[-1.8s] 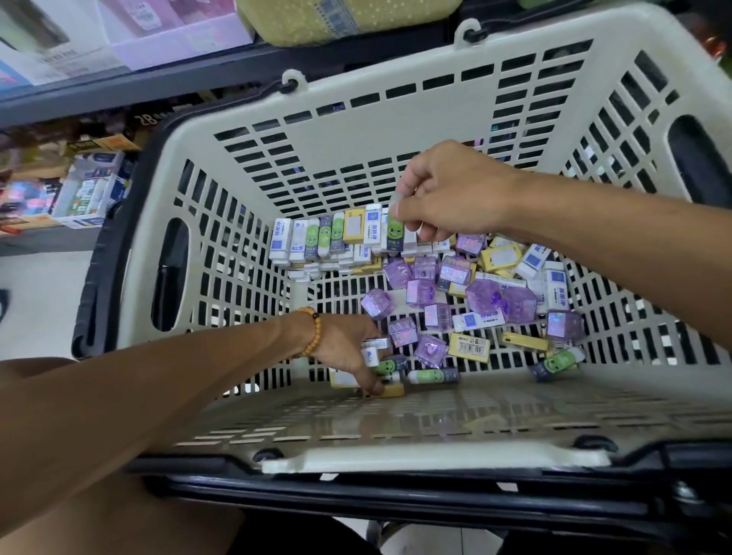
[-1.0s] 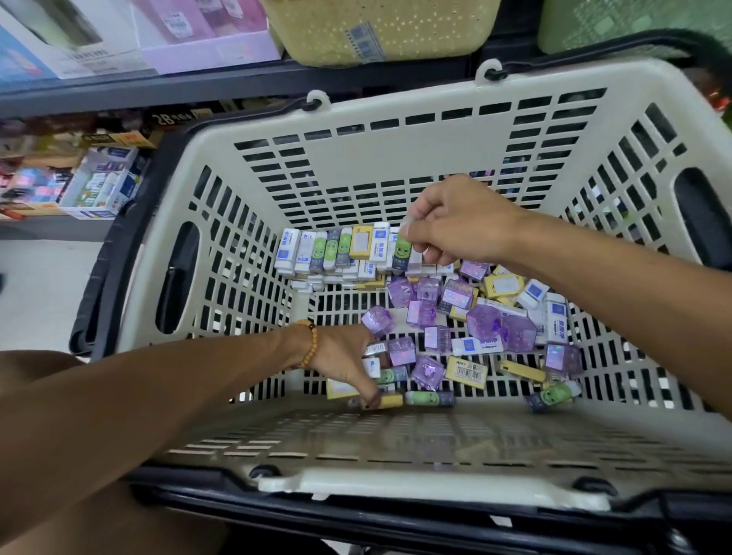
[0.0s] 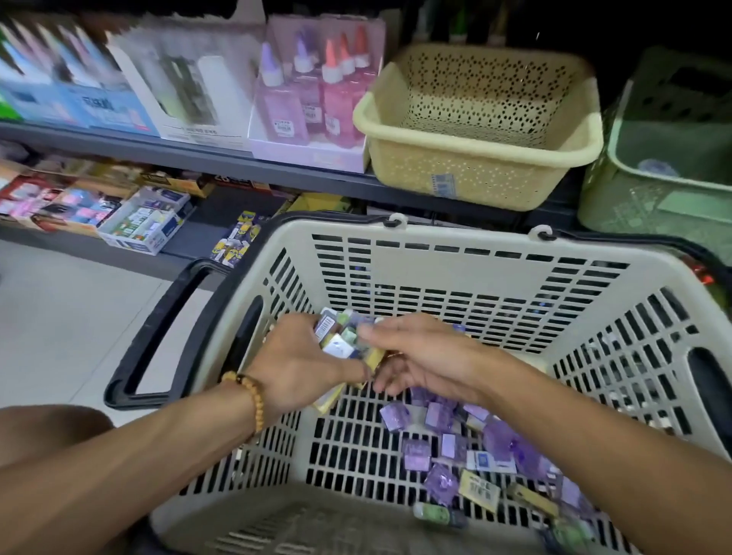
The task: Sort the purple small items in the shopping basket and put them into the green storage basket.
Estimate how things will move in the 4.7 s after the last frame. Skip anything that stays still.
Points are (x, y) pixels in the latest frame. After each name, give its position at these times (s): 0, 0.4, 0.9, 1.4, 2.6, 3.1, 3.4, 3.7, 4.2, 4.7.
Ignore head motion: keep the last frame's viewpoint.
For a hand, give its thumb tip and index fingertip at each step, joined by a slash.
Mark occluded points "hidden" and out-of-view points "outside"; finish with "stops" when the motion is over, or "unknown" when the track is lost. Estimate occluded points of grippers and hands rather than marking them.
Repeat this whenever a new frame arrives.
handful of erasers and glue sticks: (340, 346) (308, 339) (311, 335) (315, 327) (353, 320) (398, 325) (396, 342) (412, 333) hidden hidden
green glue stick: hidden hidden hidden hidden hidden hidden hidden (401, 313) (399, 343) (427, 337)
white eraser with blue label: hidden hidden hidden hidden hidden hidden (396, 343) (419, 339) (465, 328) (471, 334)
left hand: (369, 374)/(355, 356) (358, 348)/(320, 330) (362, 346)/(321, 322) (356, 326)/(341, 315) (384, 320)/(378, 314) (437, 338)/(417, 322) (417, 323)/(418, 325) (424, 327)/(423, 333) (416, 329)/(413, 333) (434, 366)/(426, 346)
right hand: (353, 333)/(350, 356) (390, 321)/(389, 335) (373, 312)/(373, 313) (405, 315)/(402, 330) (409, 329)/(420, 313) (408, 307)/(414, 330) (472, 316)/(472, 336) (460, 329)/(454, 333) (463, 314)/(469, 333) (449, 307)/(447, 328)

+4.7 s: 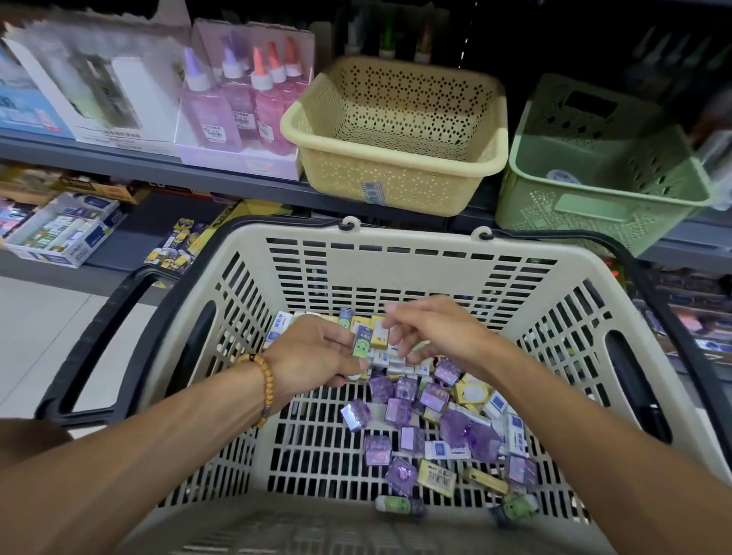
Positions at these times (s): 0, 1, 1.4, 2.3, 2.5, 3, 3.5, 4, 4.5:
green glue stick: (361, 341) (486, 334) (533, 325) (536, 328) (537, 326) (534, 328) (529, 327) (451, 341) (440, 341)
handful of white and yellow erasers: hidden (496, 400) (496, 400) hidden hidden (496, 444) (488, 426) (352, 406) (323, 379)
white eraser with blue label: (405, 336) (419, 347) (419, 347) (419, 347) (419, 347) (419, 347) (419, 347) (419, 347) hidden
white eraser with blue label: hidden hidden hidden hidden hidden hidden hidden (394, 403) (367, 355)
left hand: (368, 369)/(362, 349) (411, 480)/(413, 443) (456, 491)/(471, 440) (522, 448)/(522, 382) (512, 491)/(523, 405) (487, 483)/(515, 424) (501, 472)/(502, 400) (396, 422)/(381, 387) (356, 351)/(360, 360)
right hand: (382, 311)/(382, 331) (497, 317)/(496, 326) (546, 303)/(548, 311) (550, 304)/(551, 313) (549, 303)/(554, 310) (546, 304)/(548, 311) (540, 303)/(541, 309) (462, 318)/(461, 331) (410, 309)/(409, 338)

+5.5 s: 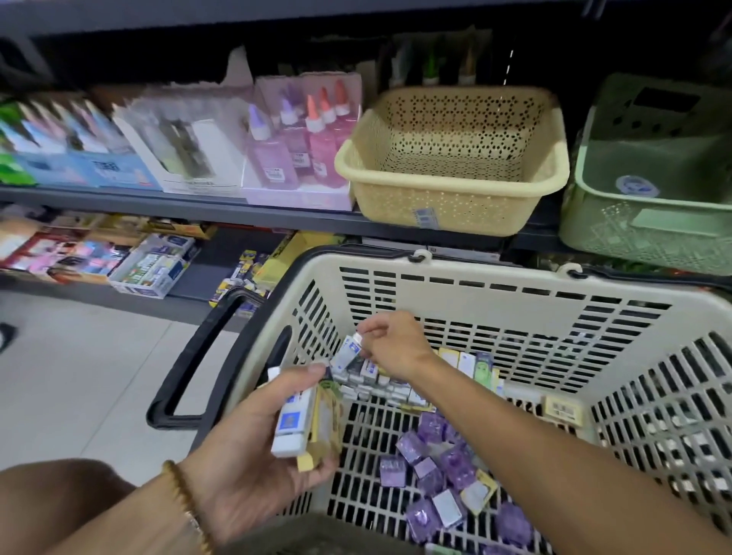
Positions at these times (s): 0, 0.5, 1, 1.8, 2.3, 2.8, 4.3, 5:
handful of white and yellow erasers: (305, 419) (337, 409) (312, 402) (333, 383) (338, 395) (310, 378) (339, 372) (356, 373)
left hand: (332, 377)/(336, 380) (361, 362)/(373, 376) (332, 356)/(340, 372) (350, 339)/(367, 358) (362, 344)/(370, 365) (349, 341)/(345, 356) (368, 336)/(386, 352) (382, 361)/(384, 363)
right hand: (368, 345)/(352, 337) (350, 363)/(342, 356) (376, 343)/(376, 358) (341, 381)/(341, 361) (348, 393)/(356, 391) (387, 346)/(395, 355) (359, 410)/(357, 337) (421, 379)/(426, 342)

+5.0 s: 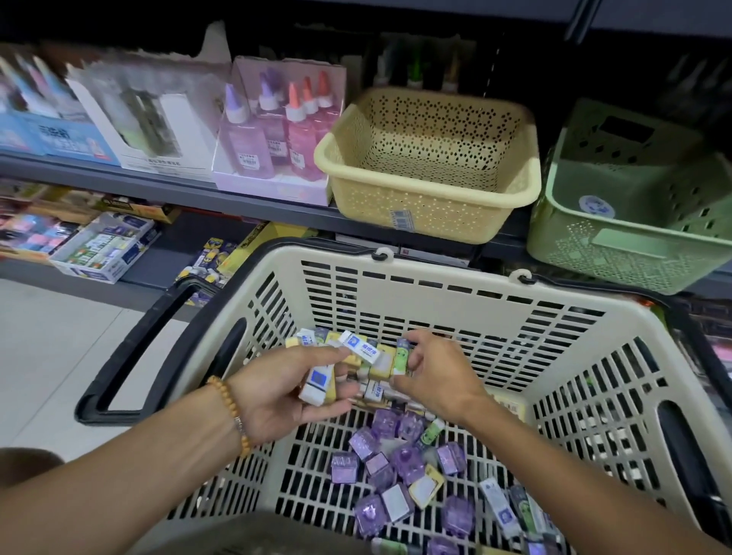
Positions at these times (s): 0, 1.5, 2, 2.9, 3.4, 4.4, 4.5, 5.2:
handful of white and yellow erasers: (323, 372) (336, 352) (341, 348) (352, 352) (355, 358) hidden hidden hidden
yellow eraser with barcode: hidden hidden (351, 356) (345, 353) (349, 358) (377, 386) (385, 384) (522, 403)
left hand: (351, 361)/(352, 363) (363, 350)/(358, 349) (359, 365)/(358, 352) (375, 380)/(368, 370) (379, 386)/(367, 362) (383, 383)/(375, 375) (389, 385)/(381, 376) (410, 512)/(415, 461)
right hand: (387, 380)/(394, 343) (369, 351)/(365, 324) (423, 359)/(416, 361) (430, 358)/(429, 360) (431, 355)/(426, 366) (444, 359)/(445, 374) (456, 345)/(455, 364) (517, 378)/(518, 396)

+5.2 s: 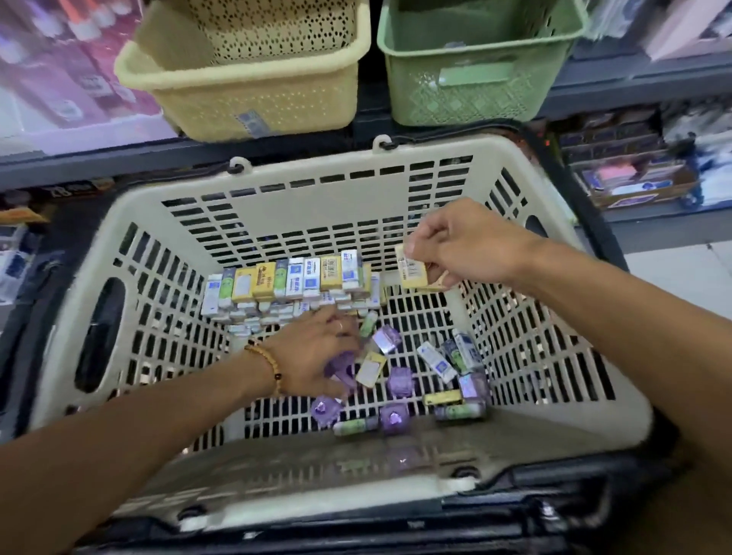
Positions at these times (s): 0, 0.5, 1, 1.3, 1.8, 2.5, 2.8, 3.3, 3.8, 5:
yellow eraser with barcode: (411, 266) (415, 254) (413, 254) (412, 255) (406, 253) (408, 245) (410, 246) (411, 245) (410, 246) hidden
handful of mixed erasers and glue sticks: hidden hidden hidden (355, 378) (363, 421) (443, 351) (445, 378) (446, 382) (434, 371) (148, 306)
left hand: (355, 394)/(356, 355) (377, 371)/(377, 320) (375, 376)/(380, 339) (353, 395)/(378, 347) (372, 425)/(377, 413) (454, 384)/(447, 362) (449, 402)/(457, 373) (444, 405)/(450, 377) (435, 402)/(431, 376) (154, 272)/(189, 266)
right hand: (401, 245)/(406, 261) (408, 230)/(414, 248) (401, 234)/(408, 246) (400, 236)/(406, 249) (396, 235)/(404, 246) (402, 225)/(410, 237) (409, 224)/(416, 241) (412, 226)/(415, 239) (407, 226)/(412, 238) (175, 272)/(171, 273)

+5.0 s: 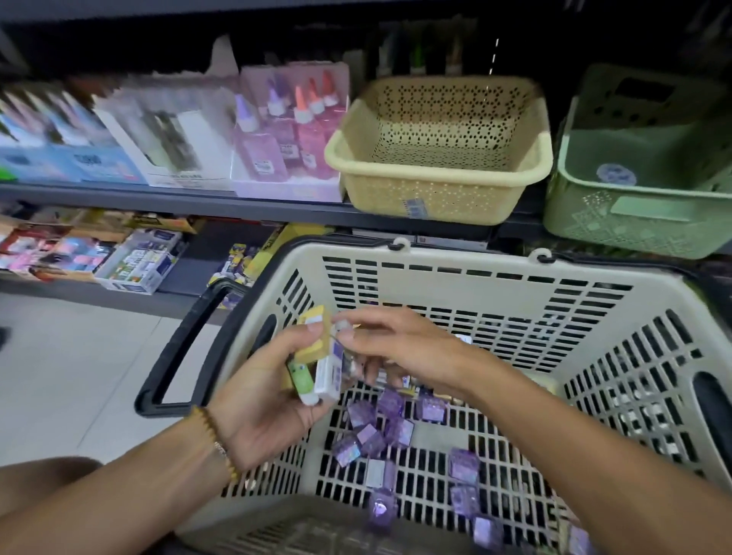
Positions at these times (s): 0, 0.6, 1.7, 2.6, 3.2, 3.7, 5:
handful of mixed erasers and glue sticks: (316, 358) (315, 364) (309, 362) (323, 354) (331, 342) (334, 341) (350, 353)
green glue stick: (302, 381) (313, 383) (308, 382) (318, 385) (333, 363) (333, 364) (402, 350)
left hand: (331, 331)/(352, 329) (348, 363)/(346, 352) (337, 355)/(334, 340) (355, 373)/(358, 345) (361, 350)/(364, 339) (360, 335)/(358, 336) (373, 347)/(372, 353)
right hand: (337, 330)/(324, 325) (384, 324)/(394, 313) (392, 342)/(400, 313) (366, 327)/(361, 334) (346, 386)/(338, 329) (380, 362)/(386, 337) (413, 337)/(409, 342)

